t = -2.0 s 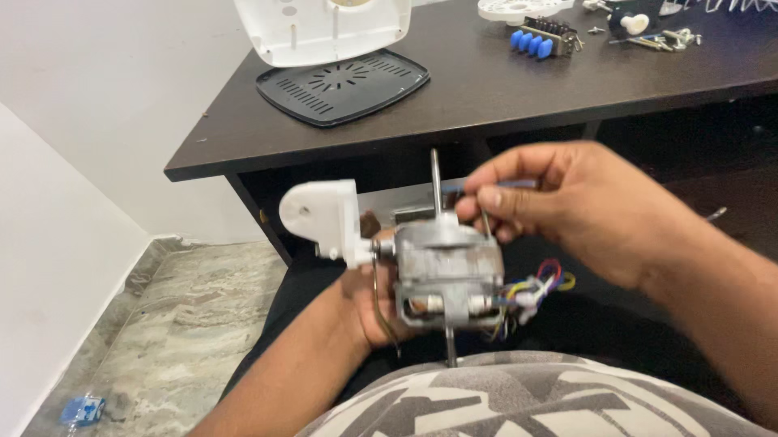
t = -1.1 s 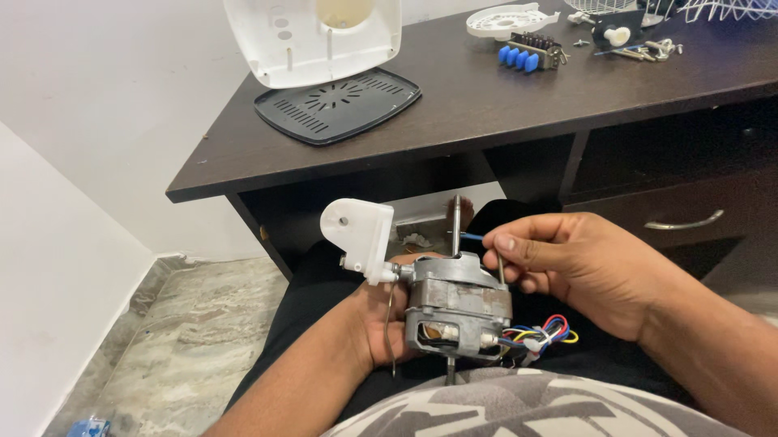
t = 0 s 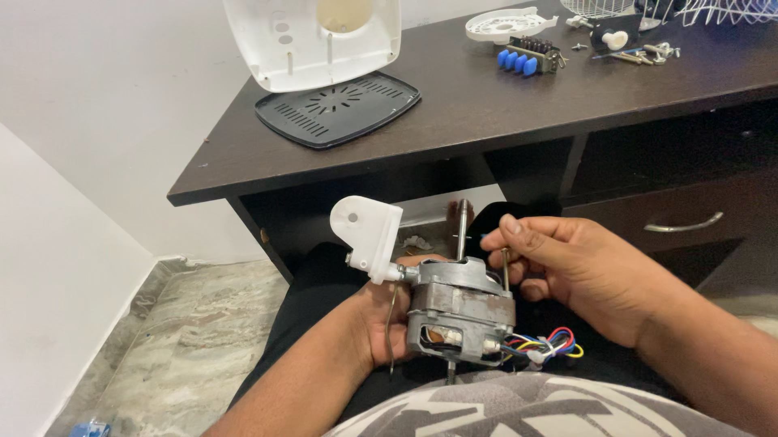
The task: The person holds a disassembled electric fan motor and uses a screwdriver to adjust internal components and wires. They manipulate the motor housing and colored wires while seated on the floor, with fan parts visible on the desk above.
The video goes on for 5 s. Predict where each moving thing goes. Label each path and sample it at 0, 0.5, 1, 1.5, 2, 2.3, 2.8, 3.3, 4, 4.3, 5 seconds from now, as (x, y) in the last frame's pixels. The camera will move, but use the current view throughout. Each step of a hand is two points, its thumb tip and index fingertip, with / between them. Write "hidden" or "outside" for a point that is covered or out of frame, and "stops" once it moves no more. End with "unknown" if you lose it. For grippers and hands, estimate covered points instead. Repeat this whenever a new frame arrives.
long metal bolt: (506, 269) (511, 283) (510, 281) (507, 279) (495, 274) (499, 280) (499, 283) stops
left hand: (447, 254)/(467, 281) (451, 260)/(470, 281) (444, 256)/(465, 283) (446, 265)/(465, 283) (442, 253)/(493, 284) (423, 250)/(491, 286) (441, 251)/(493, 288) (448, 260)/(493, 289) (446, 262)/(481, 289) (446, 262)/(483, 289) (447, 264)/(473, 289)
right hand: (512, 223)/(499, 255) (491, 245)/(512, 270) (501, 244)/(518, 273) (510, 246)/(503, 267) (500, 241)/(486, 249) (496, 241)/(503, 263) (501, 247)/(504, 268) (495, 249)/(511, 271) (495, 239)/(516, 273) (500, 245)/(489, 266) (500, 257)/(488, 262)

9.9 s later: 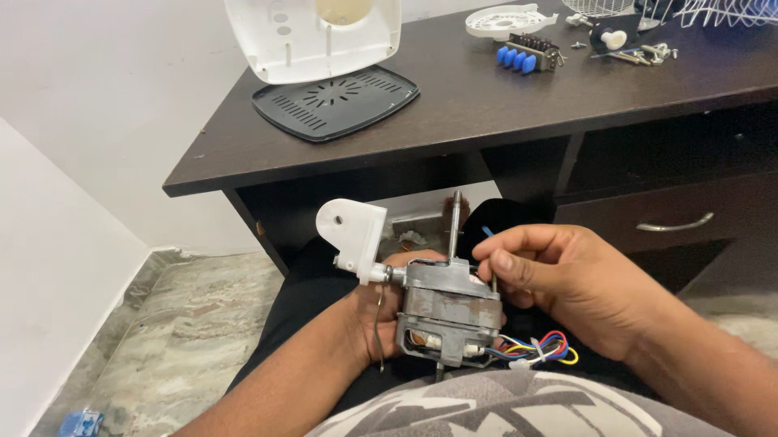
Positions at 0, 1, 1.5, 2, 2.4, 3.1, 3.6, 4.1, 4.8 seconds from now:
metal fan motor with colored wires: (451, 312) (443, 308) (448, 311) (448, 308) (443, 312) (442, 297) (434, 337) (439, 336) (446, 332)
thin blue screwdriver: (489, 233) (481, 236) (486, 243) hidden hidden (459, 209) (483, 216) (504, 267) (497, 260)
long metal bolt: (495, 282) (485, 284) (488, 287) (489, 284) (474, 278) (469, 267) hidden hidden (482, 298)
left hand: (441, 253)/(480, 281) (312, 186)/(351, 190) (458, 373)/(448, 259) (466, 375)/(453, 269) (475, 376)/(448, 273) (462, 351)/(455, 262) (458, 289)/(466, 294) (465, 293)/(475, 297) (475, 333)/(465, 328)
right hand: (502, 254)/(487, 260) (485, 263)/(475, 270) (487, 260)/(479, 266) (495, 264)/(483, 259) (491, 266)/(476, 259) (467, 236)/(468, 257) (489, 249)/(476, 265) (526, 328)/(511, 318) (534, 305)/(531, 294)

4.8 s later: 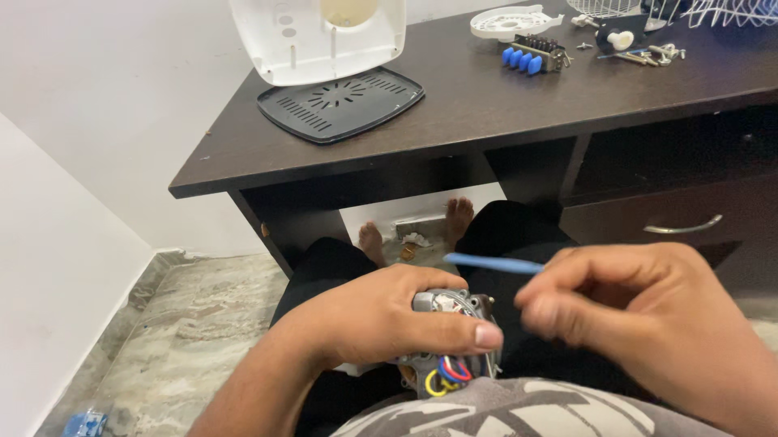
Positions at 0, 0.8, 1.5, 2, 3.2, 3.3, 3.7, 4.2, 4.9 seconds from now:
metal fan motor with colored wires: (450, 336) (451, 339) (449, 337) (450, 338) (450, 343) (449, 346) (362, 345) (342, 352) (356, 361)
thin blue screwdriver: (501, 263) (475, 273) (473, 272) (477, 270) hidden hidden hidden hidden hidden
long metal bolt: (486, 301) (487, 300) (486, 299) (487, 302) (490, 310) (491, 314) (401, 299) (380, 308) (388, 324)
left hand: (478, 338)/(469, 332) (437, 342)/(458, 246) (435, 340)/(463, 246) (434, 343)/(466, 251) (437, 368)/(476, 305) (436, 376)/(478, 308) (363, 369)/(404, 294) (336, 376)/(375, 309) (344, 384)/(391, 297)
right hand: (539, 309)/(535, 297) (496, 308)/(499, 298) (497, 306)/(498, 299) (497, 318)/(502, 302) (512, 289)/(494, 294) (510, 254)/(487, 254) (463, 321)/(459, 328) (462, 334)/(454, 343) (431, 320)/(434, 309)

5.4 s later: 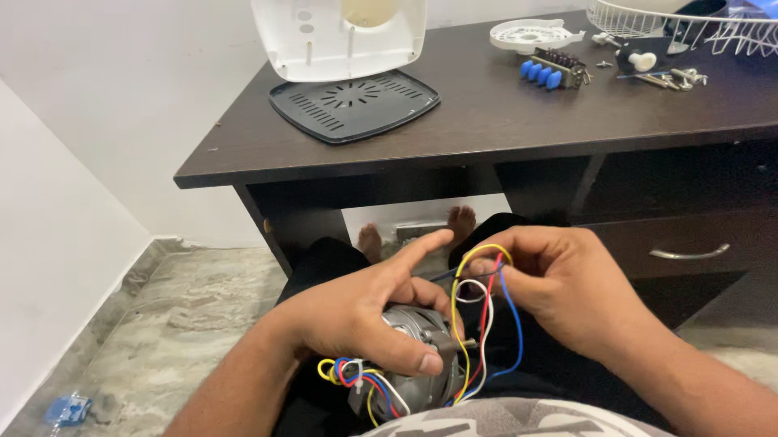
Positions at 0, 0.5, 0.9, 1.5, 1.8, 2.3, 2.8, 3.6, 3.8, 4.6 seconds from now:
metal fan motor with colored wires: (413, 354) (421, 360) (429, 357) (424, 357) (425, 359) (424, 358) (419, 354) (423, 359) (422, 357) (416, 358)
thin blue screwdriver: (477, 272) (478, 264) (433, 265) (421, 266) (420, 275) (412, 271) (407, 271) (410, 273) (409, 271) (418, 305)
long metal bolt: (463, 345) (460, 333) (458, 325) (456, 314) (457, 332) (459, 323) (457, 324) hidden hidden (459, 331)
left hand: (428, 367)/(447, 246) (460, 282)/(450, 302) (459, 252)/(451, 308) (425, 284)/(431, 290) (433, 282)/(426, 298) (422, 312)/(410, 277) (412, 285)/(408, 280) (378, 256)/(412, 272) (376, 254)/(432, 283) (446, 363)/(415, 306)
right hand: (483, 266)/(475, 269) (528, 241)/(515, 216) (489, 325)/(465, 297) (483, 318)/(465, 296) (475, 341)/(468, 338) (491, 329)/(429, 306) (453, 287)/(423, 299) (430, 306)/(417, 302) (439, 313)/(423, 310) (479, 345)/(462, 332)

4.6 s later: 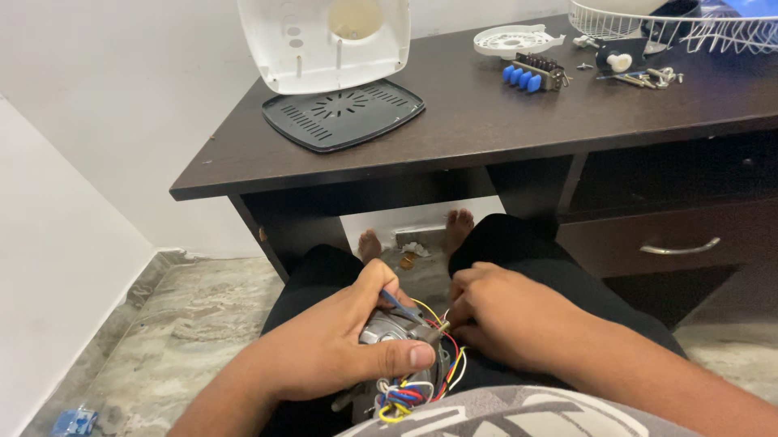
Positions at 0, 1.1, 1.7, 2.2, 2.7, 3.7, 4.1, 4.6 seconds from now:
metal fan motor with colored wires: (395, 354) (400, 334) (429, 314) stops
thin blue screwdriver: (396, 303) (355, 265) hidden hidden hidden hidden hidden hidden
long metal bolt: (441, 328) (435, 284) (460, 260) (458, 254) (463, 259) (470, 265) (463, 265) (463, 265)
left hand: (421, 357)/(396, 304) (383, 295)/(366, 271) (388, 252)/(399, 268) (398, 246)/(405, 261) (402, 243)/(411, 258) (409, 245)/(423, 261) (411, 244)/(424, 259) (403, 251)/(407, 263)
right hand: (460, 340)/(445, 328) (446, 304)/(440, 305) (466, 265)/(462, 264) (472, 255)/(460, 251) (470, 265)/(466, 263) (486, 240)/(472, 266) (473, 251)/(469, 283) (472, 269)/(472, 273)

